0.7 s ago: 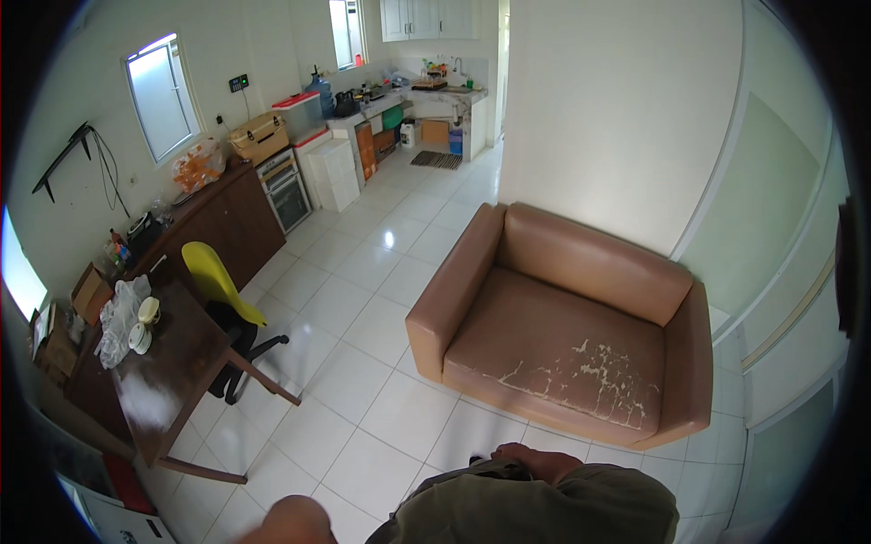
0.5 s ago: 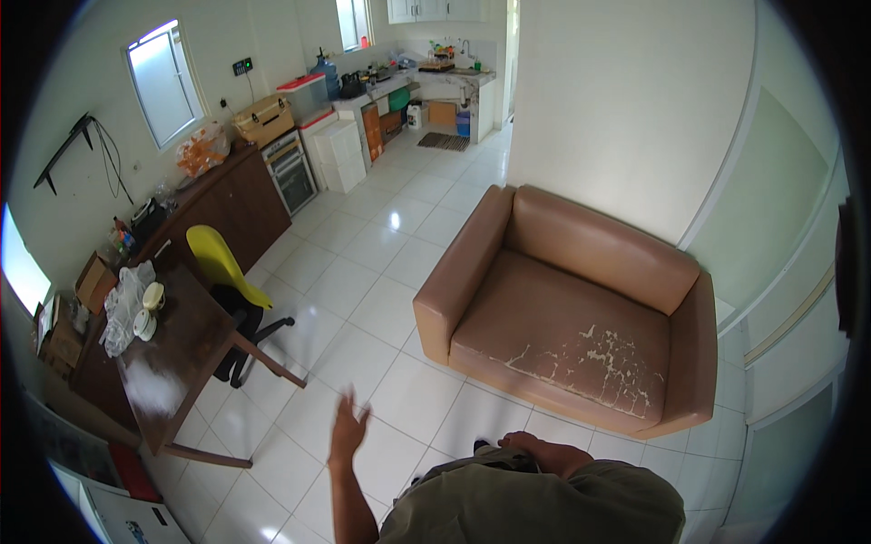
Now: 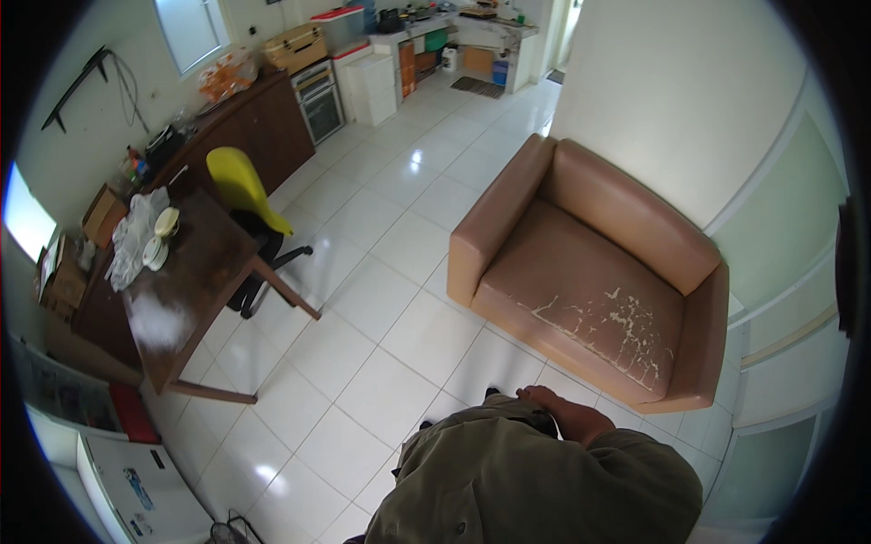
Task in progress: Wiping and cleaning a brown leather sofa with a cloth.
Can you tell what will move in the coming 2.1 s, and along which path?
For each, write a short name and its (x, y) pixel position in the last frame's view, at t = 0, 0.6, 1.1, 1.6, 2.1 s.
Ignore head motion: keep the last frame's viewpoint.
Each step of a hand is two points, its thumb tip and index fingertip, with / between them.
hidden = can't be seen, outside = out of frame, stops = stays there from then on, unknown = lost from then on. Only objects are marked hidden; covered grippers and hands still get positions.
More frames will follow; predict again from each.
orange-brown cleaning cloth: hidden hidden hidden (505, 239) (510, 265)
left hand: (401, 469)/(397, 466) (401, 426)/(401, 428) (360, 418)/(359, 426) (365, 329)/(366, 339) (339, 292)/(340, 301)
right hand: (515, 397)/(519, 398) (489, 385)/(493, 377) (480, 339)/(477, 330) (516, 246)/(521, 230) (495, 274)/(508, 260)

